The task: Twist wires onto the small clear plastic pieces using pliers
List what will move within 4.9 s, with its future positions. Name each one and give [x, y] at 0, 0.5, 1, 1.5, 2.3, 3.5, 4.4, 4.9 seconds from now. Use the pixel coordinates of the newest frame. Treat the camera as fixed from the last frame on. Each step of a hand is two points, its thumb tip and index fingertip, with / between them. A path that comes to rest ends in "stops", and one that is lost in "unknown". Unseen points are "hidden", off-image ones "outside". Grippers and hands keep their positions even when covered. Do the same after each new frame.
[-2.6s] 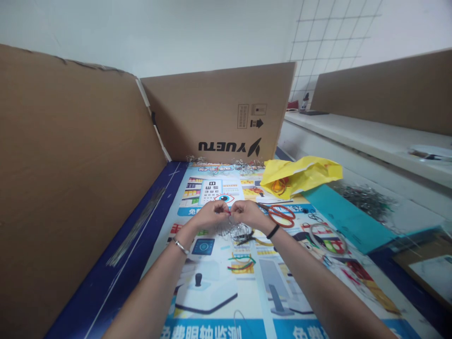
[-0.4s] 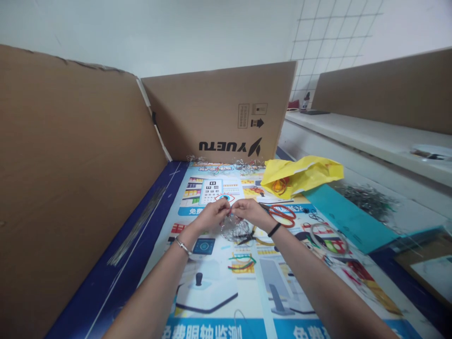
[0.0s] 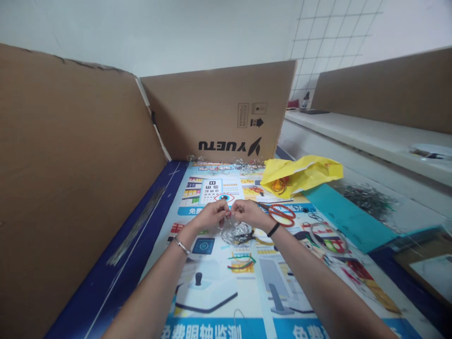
silver wire loop bundle: [236, 230] [236, 228] [234, 230] [232, 233] [231, 224] [241, 222] [240, 220] [234, 222]
right hand: [235, 216]/[233, 216] [239, 211]/[237, 212] [237, 216]/[232, 217] [231, 221]/[231, 221] [237, 216]/[237, 216] [238, 204]/[237, 206] stops

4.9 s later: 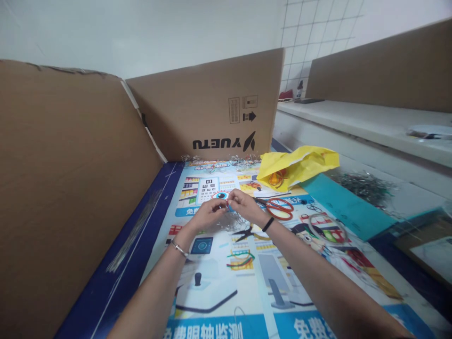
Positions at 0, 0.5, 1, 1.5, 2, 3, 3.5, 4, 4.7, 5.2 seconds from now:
yellow twist tie: hidden hidden [235, 252] [232, 241] [234, 237] [228, 236] [235, 242] [233, 240] [233, 224] [234, 218]
left hand: [225, 209]/[229, 208] [225, 212]/[227, 210] [221, 215]/[225, 211] [219, 213]/[222, 212] [214, 200]/[214, 203] [218, 235]/[226, 233] [229, 248]/[231, 251] [228, 240]/[228, 243] [218, 229]/[215, 238] [215, 225]/[217, 230]
right hand: [230, 202]/[230, 202] [233, 201]/[231, 203] [246, 250]/[248, 255] [243, 247]/[243, 248] [237, 244]/[235, 235] [243, 258]/[241, 253] [237, 250]/[242, 249] [241, 239]/[240, 246] [236, 224]/[236, 231] [237, 219]/[237, 223]

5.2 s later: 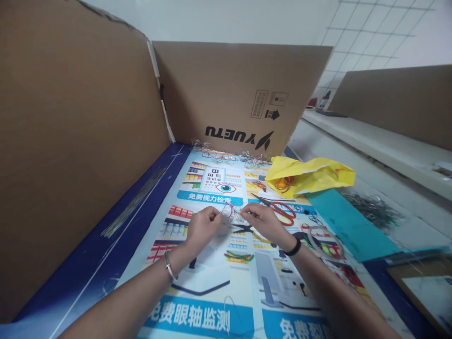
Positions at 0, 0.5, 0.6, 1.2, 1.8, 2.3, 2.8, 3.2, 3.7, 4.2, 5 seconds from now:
left hand: [219, 215]/[219, 221] [218, 213]/[219, 216] [218, 213]/[219, 215] [218, 215]/[221, 215] [223, 222]/[226, 222] [222, 220]/[226, 223] [220, 216]/[225, 217] [222, 217]/[229, 216] [228, 220]/[230, 222] [227, 220]/[233, 221] [223, 215]/[225, 217]

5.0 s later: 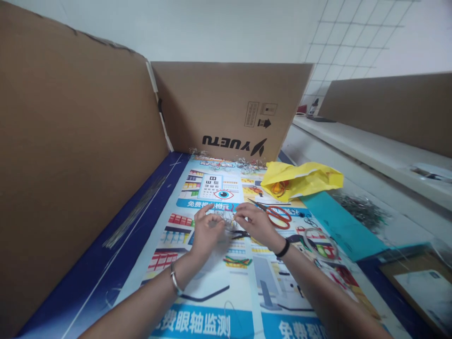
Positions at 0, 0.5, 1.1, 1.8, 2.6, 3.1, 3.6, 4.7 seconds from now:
silver wire loop bundle: [229, 222] [226, 213] [228, 217] [228, 219] [228, 224] [231, 223] [232, 226] [229, 224]
yellow twist tie: [234, 218] [229, 209] [230, 213] [226, 213] [230, 215] [228, 217] [229, 217] hidden
left hand: [221, 221]/[223, 224] [218, 207]/[219, 208] [222, 212]/[224, 214] [223, 214]/[226, 218] [226, 217]/[229, 217] [225, 219]/[229, 218] [225, 218]/[227, 217] [227, 215]/[230, 217]
right hand: [237, 217]/[235, 221] [232, 212]/[231, 217] [239, 218]/[236, 221] [232, 219]/[229, 217] [233, 219]/[230, 220] [231, 215]/[228, 220] [231, 214]/[231, 216] [230, 215]/[227, 214]

